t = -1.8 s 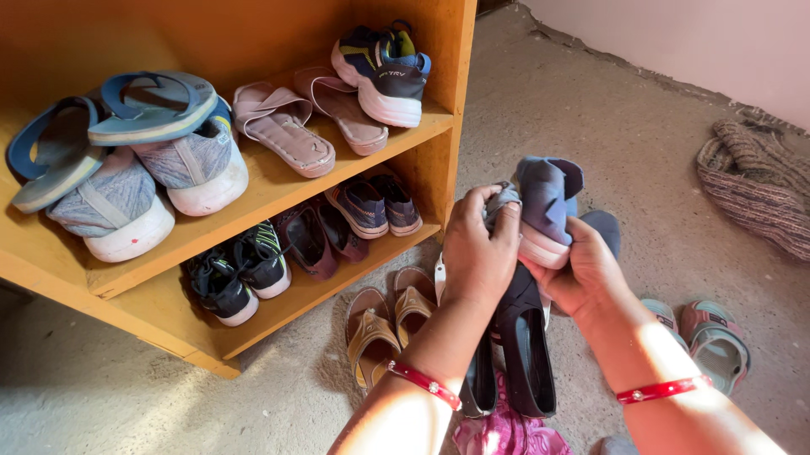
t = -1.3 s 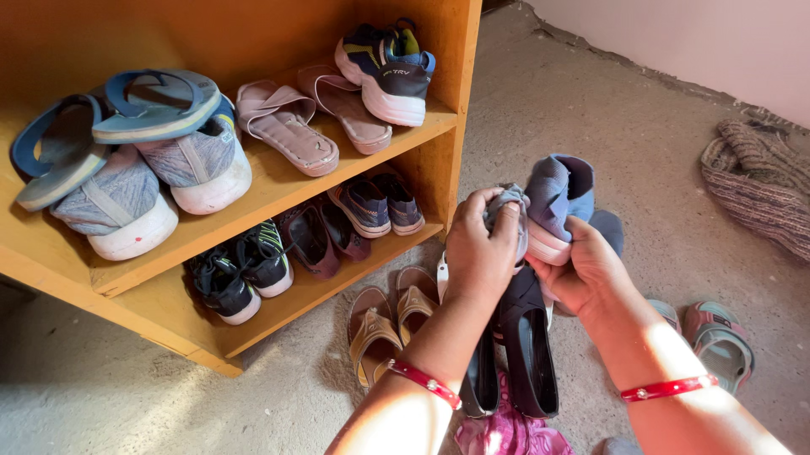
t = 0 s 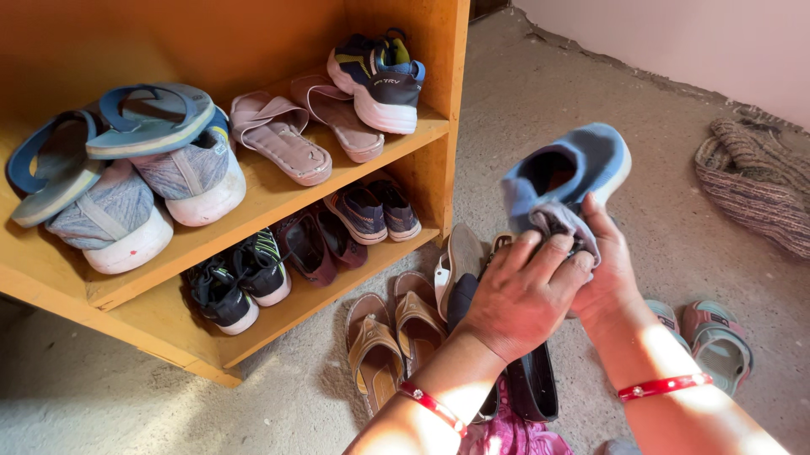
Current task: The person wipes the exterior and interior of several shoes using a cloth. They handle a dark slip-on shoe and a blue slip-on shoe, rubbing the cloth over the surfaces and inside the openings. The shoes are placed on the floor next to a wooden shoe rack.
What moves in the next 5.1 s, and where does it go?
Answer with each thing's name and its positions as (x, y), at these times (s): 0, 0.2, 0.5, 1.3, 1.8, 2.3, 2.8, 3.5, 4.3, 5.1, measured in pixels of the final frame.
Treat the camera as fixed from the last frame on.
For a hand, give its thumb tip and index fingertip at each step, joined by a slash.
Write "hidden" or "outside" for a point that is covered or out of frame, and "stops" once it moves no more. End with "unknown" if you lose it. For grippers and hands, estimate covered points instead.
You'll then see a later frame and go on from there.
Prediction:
small grey cloth: (566, 227) (566, 227) (553, 218) (502, 204) (514, 212) (532, 222) (524, 223) (447, 177) (502, 200) (511, 269)
dark blue-grey slip-on shoe: (567, 177) (557, 175) (517, 177) (486, 227) (495, 234) (502, 225) (500, 239) (487, 273) (509, 237) (495, 295)
left hand: (575, 274)/(583, 254) (583, 270)/(589, 246) (567, 252)/(564, 234) (509, 220)/(510, 205) (521, 231)/(522, 215) (534, 247)/(539, 229) (527, 241)/(531, 223) (456, 190)/(448, 170) (504, 226)/(498, 202) (510, 279)/(506, 262)
right hand: (594, 191)/(550, 201) (613, 195)/(551, 214) (573, 197)/(539, 219) (519, 227)/(499, 208) (524, 256)/(512, 213) (503, 272)/(499, 238) (501, 266)/(504, 224) (496, 291)/(492, 226) (522, 269)/(525, 203) (502, 296)/(499, 278)

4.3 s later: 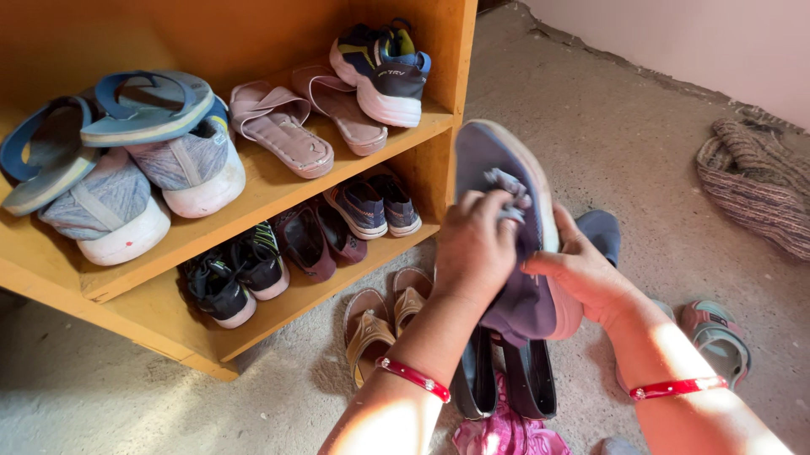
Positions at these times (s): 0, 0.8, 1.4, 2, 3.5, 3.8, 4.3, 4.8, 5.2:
small grey cloth: (508, 196) (514, 266) (525, 277) (575, 256) (591, 236) (568, 227) (500, 246) (505, 235) (502, 246)
dark blue-grey slip-on shoe: (513, 234) (547, 258) (535, 251) (514, 369) stops
blue slip-on shoe: (599, 236) (599, 236) (599, 236) (599, 236) (609, 263) (589, 266) (481, 252) (515, 228) (509, 228)
left hand: (509, 222)/(504, 198) (513, 276)/(509, 259) (524, 287)/(521, 270) (577, 268)/(569, 252) (596, 253)/(584, 227) (598, 265)/(583, 216) (537, 260)/(521, 237) (517, 255)/(512, 225) (501, 263)/(512, 234)
right hand: (526, 266)/(531, 199) (504, 292)/(502, 275) (523, 295)/(524, 275) (574, 266)/(576, 261) (608, 234)/(616, 231) (580, 223)/(589, 220) (515, 242)/(512, 234) (546, 222)/(512, 222) (543, 228)/(511, 230)

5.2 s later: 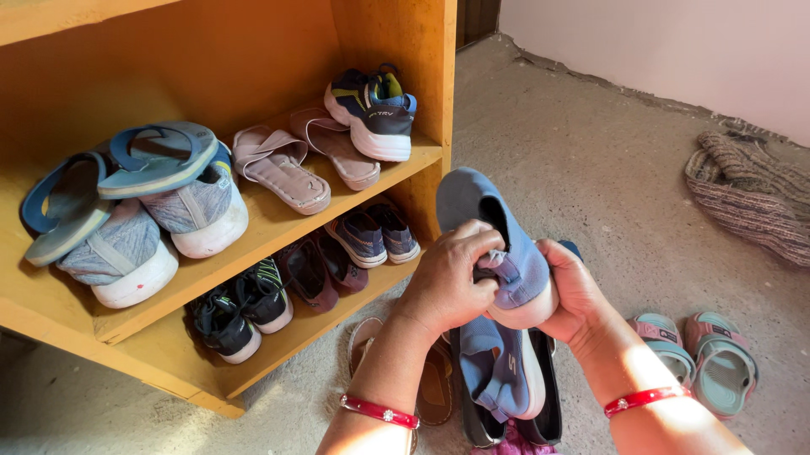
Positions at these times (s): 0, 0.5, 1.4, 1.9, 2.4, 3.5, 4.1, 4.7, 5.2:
small grey cloth: (490, 260) (461, 227) (534, 244) (528, 244) (521, 235) (541, 236) (515, 247) (487, 227) (462, 209)
blue slip-on shoe: (497, 243) (510, 221) (472, 242) (489, 246) (507, 260) (514, 280) (511, 305) stops
left hand: (490, 277)/(498, 248) (461, 249)/(459, 221) (519, 248)/(521, 234) (520, 253)/(525, 239) (522, 261)/(514, 226) (530, 258)/(538, 247) (512, 249)/(519, 240) (512, 251)/(479, 198) (473, 228)/(465, 199)
right hand: (531, 241)/(501, 244) (545, 227)/(506, 234) (516, 254)/(494, 259) (523, 254)/(501, 259) (520, 258)/(504, 234) (496, 276)/(508, 248) (492, 296)/(491, 264) (487, 295)/(497, 252) (498, 306)/(489, 241)

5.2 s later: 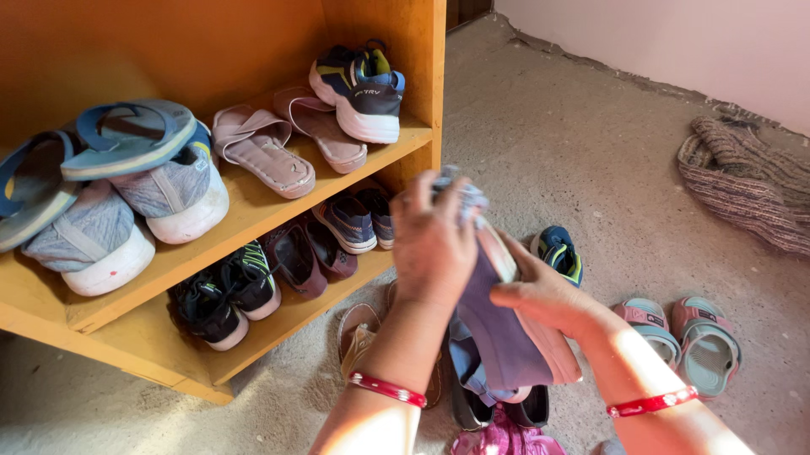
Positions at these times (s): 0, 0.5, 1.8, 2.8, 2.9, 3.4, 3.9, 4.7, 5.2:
small grey cloth: (461, 196) (455, 196) (536, 232) (472, 211) (512, 211) (522, 214) (507, 212) (493, 225) (497, 216)
blue slip-on shoe: (504, 297) (503, 295) (503, 296) (494, 282) (496, 293) (503, 303) stops
left hand: (472, 216)/(465, 186) (459, 208)/(458, 178) (524, 245)/(538, 216) (481, 213)/(475, 186) (510, 230)/(512, 196) (512, 232)/(517, 196) (505, 234)/(508, 195) (490, 253)/(510, 222) (487, 249)/(510, 216)
right hand: (496, 297)/(487, 231) (498, 298)/(487, 233) (508, 253)/(508, 243) (506, 253)/(509, 225) (509, 246)/(506, 218) (511, 242)/(510, 213) (531, 229)/(524, 206) (545, 223)/(535, 205) (539, 222)/(529, 202)

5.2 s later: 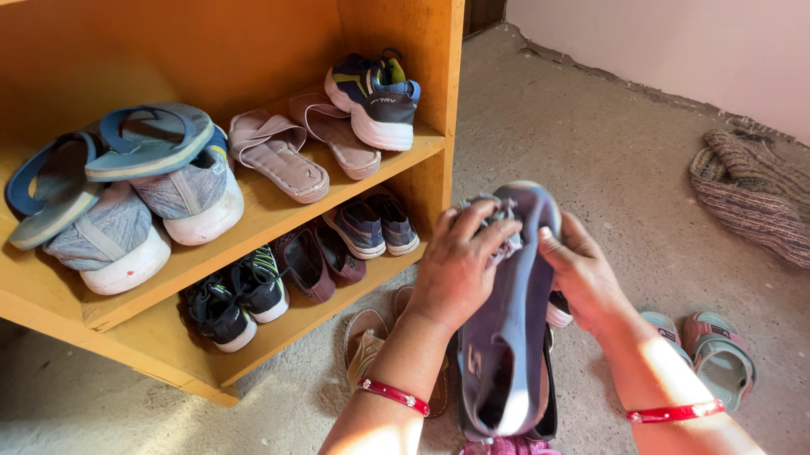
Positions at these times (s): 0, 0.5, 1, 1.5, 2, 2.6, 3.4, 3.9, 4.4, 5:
small grey cloth: (501, 225) (510, 235) (472, 210) (547, 256) (535, 265) (519, 248) (512, 230) (514, 236) (514, 241) (563, 259)
blue slip-on shoe: (509, 307) (512, 303) (511, 283) (536, 291) (527, 285) (555, 264) (561, 277) (557, 259) (585, 236) (554, 211)
left hand: (491, 257)/(515, 225) (530, 256)/(509, 218) (497, 214)/(473, 187) (543, 268)/(557, 244) (528, 274)/(539, 247) (515, 269)/(526, 242) (520, 230)/(508, 209) (519, 239)/(509, 219) (524, 233)/(515, 233) (556, 289)/(566, 243)
right hand: (543, 231)/(532, 211) (537, 232)/(533, 207) (535, 248)/(489, 259) (567, 231)/(517, 253) (558, 232)/(507, 254) (571, 236)/(539, 243) (576, 235)/(559, 235) (589, 226)/(555, 223) (613, 225)/(572, 212) (570, 228)/(540, 233)

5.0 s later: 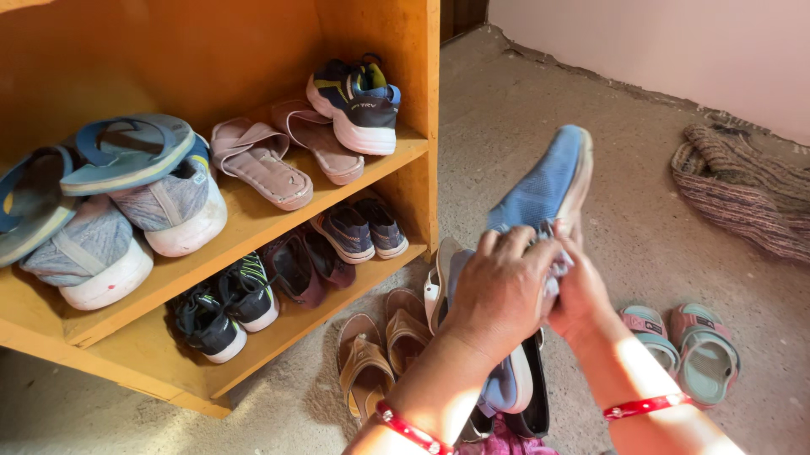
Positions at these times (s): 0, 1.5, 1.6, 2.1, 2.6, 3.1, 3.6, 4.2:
small grey cloth: (553, 257) (538, 261) (540, 257) (569, 260) (506, 232) (491, 234) (485, 238) (461, 228)
blue slip-on shoe: (544, 209) (522, 236) (528, 231) (566, 212) (529, 219) (515, 224) (511, 232) (490, 247)
left hand: (547, 287)/(556, 241) (539, 254)/(545, 240) (539, 262)/(540, 244) (566, 284)/(581, 251) (506, 248)/(514, 219) (495, 239)/(487, 216) (491, 243)/(479, 221) (462, 245)/(461, 213)
right hand: (561, 226)/(532, 231) (549, 234)/(522, 245) (554, 230)/(525, 241) (591, 221)/(569, 223) (542, 253)/(540, 220) (533, 250)/(538, 207) (533, 241)/(528, 212) (522, 251)/(503, 234)

